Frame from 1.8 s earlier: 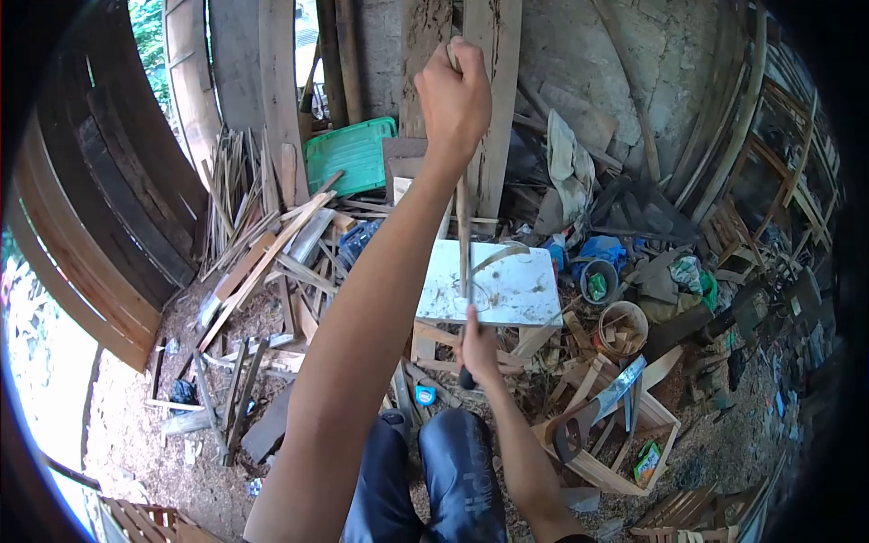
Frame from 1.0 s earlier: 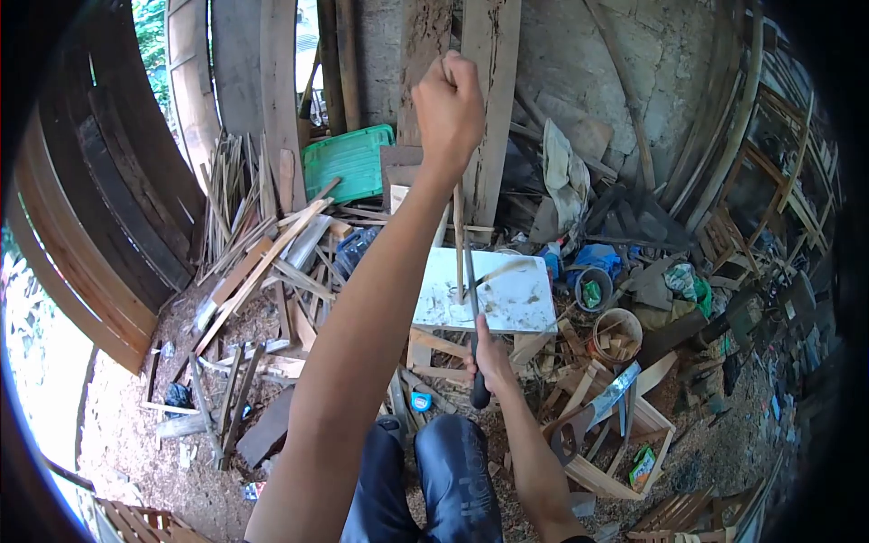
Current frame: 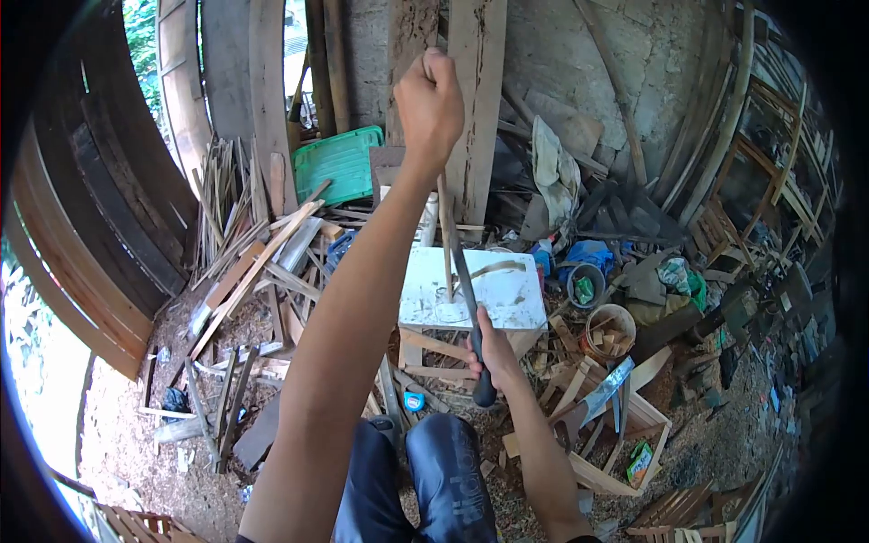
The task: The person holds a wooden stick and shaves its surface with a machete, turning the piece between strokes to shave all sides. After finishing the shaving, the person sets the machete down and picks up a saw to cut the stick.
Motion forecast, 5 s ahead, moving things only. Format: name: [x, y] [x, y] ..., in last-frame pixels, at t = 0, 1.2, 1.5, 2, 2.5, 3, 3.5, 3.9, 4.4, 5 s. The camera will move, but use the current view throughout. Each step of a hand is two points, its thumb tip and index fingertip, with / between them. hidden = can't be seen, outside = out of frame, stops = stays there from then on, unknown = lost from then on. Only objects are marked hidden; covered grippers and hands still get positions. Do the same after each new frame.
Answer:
long wooden stick: [443, 194] [431, 194] [431, 195] [422, 189] [427, 180] [425, 182] [411, 186] [415, 185] [419, 194] [426, 194]
black-handled machete: [470, 299] [487, 266] [458, 316] [460, 323] [462, 321] [448, 282] [445, 283] [446, 284] [460, 319] [453, 300]
left hand: [437, 47]/[442, 86] [422, 49]/[430, 89] [425, 49]/[429, 87] [398, 49]/[408, 83] [402, 52]/[406, 82] [393, 54]/[403, 83] [371, 61]/[381, 91] [379, 57]/[386, 85] [384, 62]/[391, 90] [406, 55]/[422, 89]
right hand: [483, 309]/[475, 346] [485, 298]/[464, 329] [470, 313]/[459, 348] [470, 329]/[461, 361] [464, 331]/[455, 362] [452, 294]/[441, 333] [452, 289]/[444, 333] [450, 298]/[446, 336] [467, 324]/[453, 355] [460, 306]/[452, 342]

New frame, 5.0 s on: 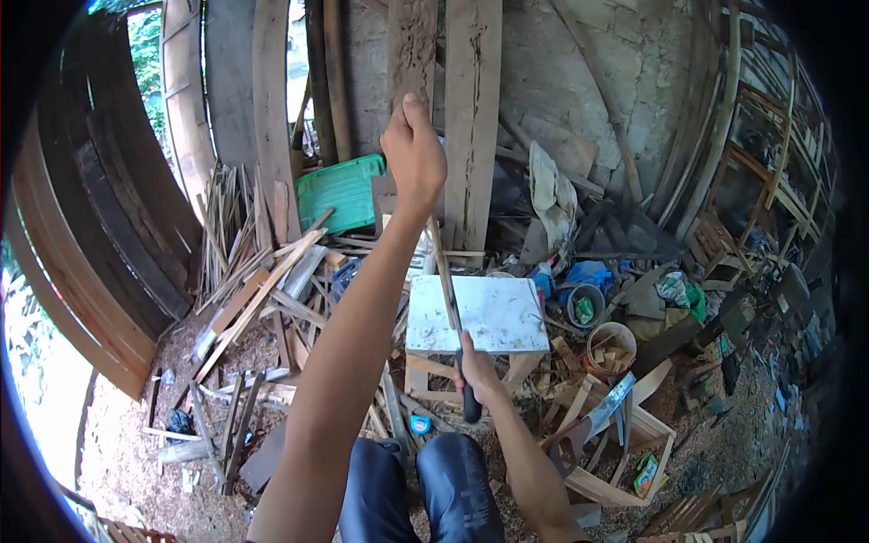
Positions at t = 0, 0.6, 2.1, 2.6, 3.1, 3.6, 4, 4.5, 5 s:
black-handled machete: [458, 326] [455, 321] [464, 330] [466, 335] [467, 350] [465, 305] [465, 319] [460, 300] [464, 332]
left hand: [413, 96]/[427, 128] [399, 96]/[410, 126] [438, 98]/[430, 125] [428, 95]/[420, 120] [398, 96]/[408, 113] [406, 95]/[416, 117] [397, 91]/[411, 122] [418, 93]/[419, 124] [408, 95]/[414, 125]
right hand: [465, 331]/[458, 366] [462, 337]/[453, 366] [472, 334]/[464, 368] [473, 344]/[466, 376] [476, 357]/[472, 388] [474, 311]/[468, 352] [475, 327]/[471, 363] [470, 310]/[463, 349] [472, 341]/[463, 369]

